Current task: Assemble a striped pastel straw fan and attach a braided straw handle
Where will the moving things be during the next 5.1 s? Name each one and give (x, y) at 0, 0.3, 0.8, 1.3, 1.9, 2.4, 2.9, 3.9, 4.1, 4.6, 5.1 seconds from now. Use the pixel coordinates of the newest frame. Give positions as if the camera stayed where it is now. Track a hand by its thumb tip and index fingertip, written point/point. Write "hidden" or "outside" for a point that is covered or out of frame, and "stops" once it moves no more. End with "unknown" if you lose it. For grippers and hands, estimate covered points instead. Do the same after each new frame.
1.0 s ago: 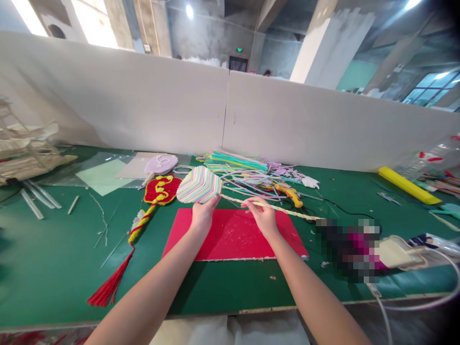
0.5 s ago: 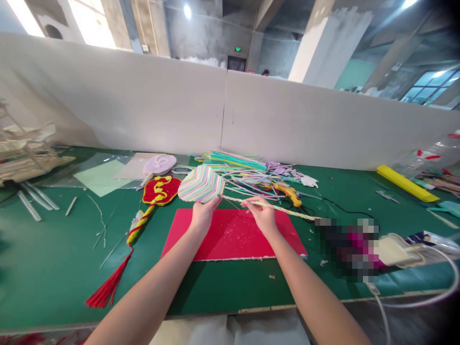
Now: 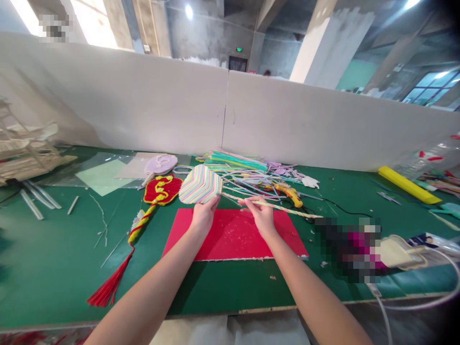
striped pastel fan head: (200, 185) (200, 185) (211, 185) (209, 182) (208, 172) (219, 153) (220, 154) (219, 155) (217, 152) (195, 150) (227, 216)
braided pastel handle: (282, 208) (279, 206) (282, 196) (236, 268) (257, 248) (245, 226) (227, 222) (227, 226) (232, 221) (243, 210) (276, 189)
left hand: (219, 196)/(212, 189) (219, 195)/(215, 189) (228, 201)/(225, 194) (226, 200)/(222, 195) (228, 190)/(224, 184) (235, 173)/(234, 169) (235, 175)/(234, 171) (235, 175)/(233, 171) (232, 171)/(231, 167) (212, 161)/(211, 159) (220, 216)/(216, 219)
right hand: (248, 200)/(248, 202) (247, 200)/(247, 201) (255, 195)/(253, 197) (238, 216)/(234, 219) (235, 201)/(238, 201) (239, 183)/(239, 183) (232, 184)/(238, 188) (231, 185)/(235, 190) (233, 184)/(235, 190) (254, 167)/(250, 171) (267, 190)/(266, 192)

